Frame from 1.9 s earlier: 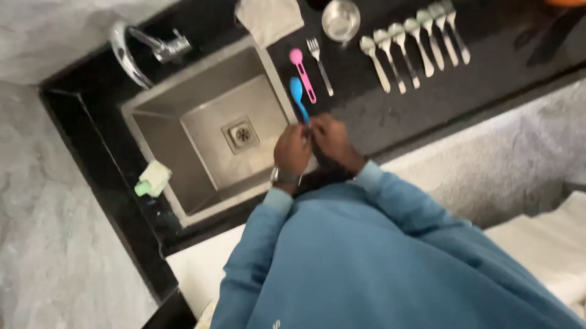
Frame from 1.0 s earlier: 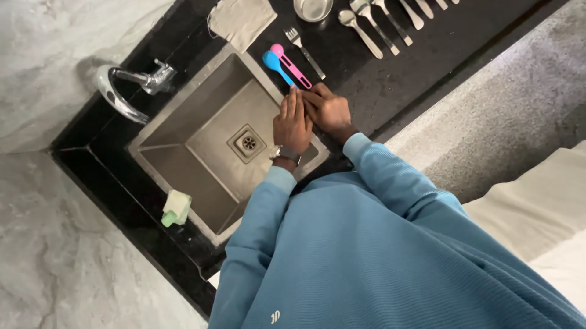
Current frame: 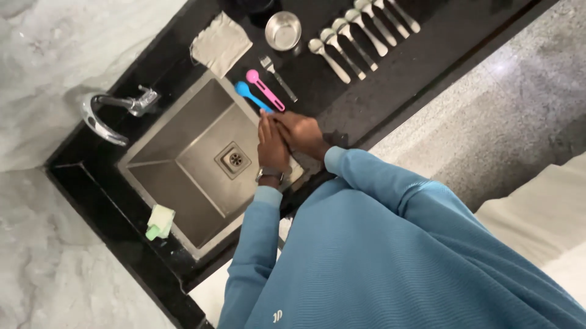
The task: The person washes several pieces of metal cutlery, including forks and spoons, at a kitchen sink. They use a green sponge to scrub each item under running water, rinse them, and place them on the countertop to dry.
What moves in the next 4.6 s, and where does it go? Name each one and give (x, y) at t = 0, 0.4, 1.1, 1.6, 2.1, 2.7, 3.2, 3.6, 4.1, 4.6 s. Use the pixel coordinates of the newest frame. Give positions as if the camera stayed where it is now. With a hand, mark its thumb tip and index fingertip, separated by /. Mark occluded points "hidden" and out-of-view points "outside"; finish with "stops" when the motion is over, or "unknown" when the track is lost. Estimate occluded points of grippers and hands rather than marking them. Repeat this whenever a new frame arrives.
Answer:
metal spoon: (331, 61) (331, 61) (328, 82) (325, 106) (285, 155) (212, 173) (203, 150) (203, 144) (205, 140) (196, 151)
chrome faucet handle: (147, 95) (147, 95) (147, 95) (147, 95) (147, 95) (147, 95) (154, 104) (153, 108) stops
left hand: (282, 135)/(268, 113) (281, 134)/(270, 108) (326, 87)/(330, 70) (318, 114)/(316, 107) (273, 160)/(275, 162) (197, 174)/(196, 171) (183, 149)/(181, 142) (182, 145)/(183, 140) (185, 142)/(184, 137) (173, 145)/(180, 143)
right hand: (276, 125)/(272, 114) (328, 109)/(326, 92) (341, 105)/(346, 100) (343, 104)/(340, 95) (298, 147)/(299, 142) (180, 149)/(170, 137) (187, 132)/(150, 105) (184, 134)/(154, 112) (180, 135)/(150, 113) (162, 147)/(163, 149)

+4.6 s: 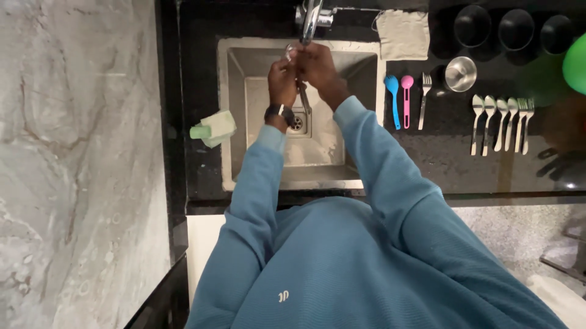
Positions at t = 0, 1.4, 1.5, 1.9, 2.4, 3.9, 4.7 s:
metal spoon: (300, 83) (303, 77) (301, 73) (302, 83) (273, 130) (305, 134) (316, 142)
small green sponge: (200, 133) (200, 133) (200, 133) (200, 133) (200, 133) (311, 144) (336, 137)
left hand: (293, 58)/(292, 62) (306, 90)/(298, 75) (301, 85)/(301, 68) (304, 86)/(302, 78) (277, 133)/(272, 127) (307, 149)/(307, 133) (312, 158)/(317, 141)
right hand: (292, 53)/(290, 54) (302, 63)/(299, 58) (302, 55)/(301, 56) (310, 60)/(332, 15) (297, 61)/(306, 26) (316, 147)/(313, 137) (334, 143)/(335, 132)

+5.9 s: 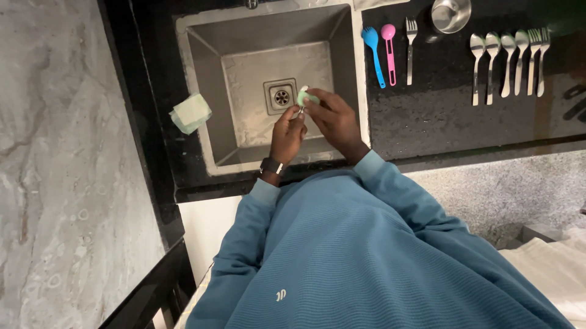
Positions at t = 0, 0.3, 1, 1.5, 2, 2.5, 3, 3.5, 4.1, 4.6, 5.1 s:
metal spoon: (300, 112) (300, 114) (298, 117) (301, 125) (300, 127) (243, 131) (207, 134) (273, 131) (308, 106) (290, 102) (292, 103)
small green sponge: (307, 98) (305, 97) (314, 100) (311, 118) (318, 121) (253, 110) (191, 100) (183, 106) stops
left hand: (302, 116)/(306, 109) (303, 117)/(307, 110) (293, 110)/(302, 121) (294, 106)/(304, 133) (292, 107)/(304, 132) (234, 130)/(253, 143) (198, 137)/(220, 147) (273, 114)/(281, 135) (309, 106)/(317, 116) (294, 101)/(289, 85) (297, 102)/(297, 95)
right hand: (308, 112)/(304, 99) (308, 110)/(306, 99) (318, 102)/(315, 95) (310, 110)/(314, 100) (313, 104)/(309, 104) (260, 114)/(259, 109) (201, 92)/(187, 86) (266, 110)/(258, 96) (307, 93)/(303, 80) (299, 95)/(292, 71) (307, 104)/(293, 91)

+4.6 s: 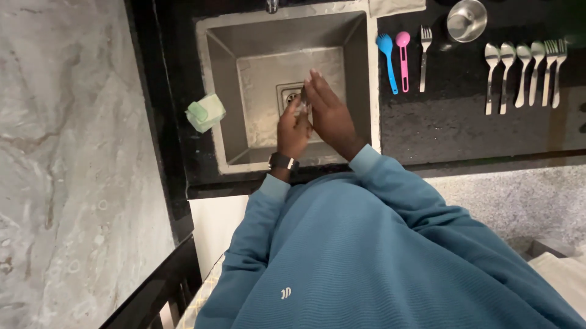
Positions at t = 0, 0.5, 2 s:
metal spoon: (302, 109) (305, 111) (318, 101)
left hand: (306, 109)/(303, 92) (309, 109)/(310, 103) (311, 114)/(318, 122)
right hand: (311, 103)/(306, 80) (320, 112)/(306, 99) (322, 90)/(318, 92)

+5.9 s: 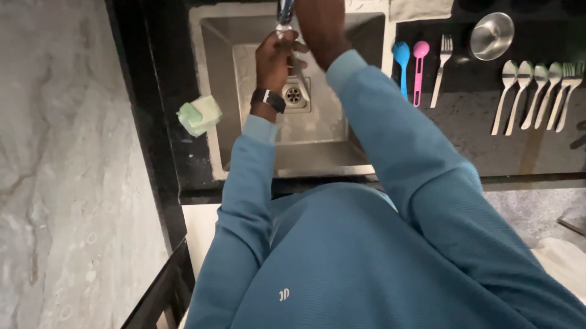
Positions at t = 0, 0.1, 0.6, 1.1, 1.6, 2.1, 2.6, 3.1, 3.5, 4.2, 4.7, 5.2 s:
metal spoon: (296, 67) (290, 64) (291, 60) (292, 57) (288, 54) (297, 61) (299, 61) (287, 44) (290, 32) (302, 41) (287, 45) (304, 55)
left hand: (287, 33)/(294, 33) (281, 31)/(290, 35) (275, 23)/(293, 48) (286, 37)/(292, 42) (292, 60)/(293, 65) (297, 73)/(300, 76) (298, 64)/(301, 72) (284, 44)/(278, 36) (278, 9)/(287, 19) (304, 11)/outside (285, 20)/(276, 2) (282, 18)/(292, 19)
right hand: (298, 0)/(300, 2) (285, 15)/(295, 12) (282, 15)/(272, 13) (280, 22)/(274, 10) (285, 5)/(275, 6) (290, 3)/(284, 10) (296, 2)/(286, 22) (298, 7)/outside (290, 16)/(292, 35) (302, 44)/(294, 34) (293, 31)/(286, 24) (297, 26)/(295, 20)

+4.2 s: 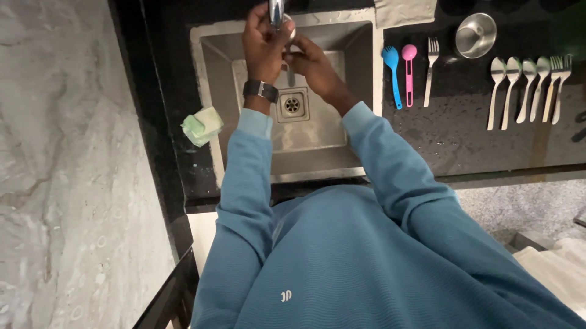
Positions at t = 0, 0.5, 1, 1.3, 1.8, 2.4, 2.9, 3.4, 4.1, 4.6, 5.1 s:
metal spoon: (289, 50) (275, 54) (293, 64) (291, 65) (287, 61) (279, 54) (287, 50) (289, 56) (288, 107) (320, 124) (387, 129)
left hand: (290, 24)/(274, 10) (273, 32)/(264, 17) (271, 31)/(280, 32) (276, 36)/(279, 34) (273, 31)/(271, 25) (265, 27)/(268, 32) (284, 41)/(282, 40) (292, 52)/(287, 46) (290, 111)/(286, 109) (320, 127)/(316, 124) (373, 145)/(367, 151)
right hand: (290, 53)/(282, 44) (280, 41)/(273, 36) (284, 37)/(282, 32) (282, 34)/(278, 32) (281, 39)/(278, 44) (295, 71)/(295, 79) (304, 22)/outside unknown

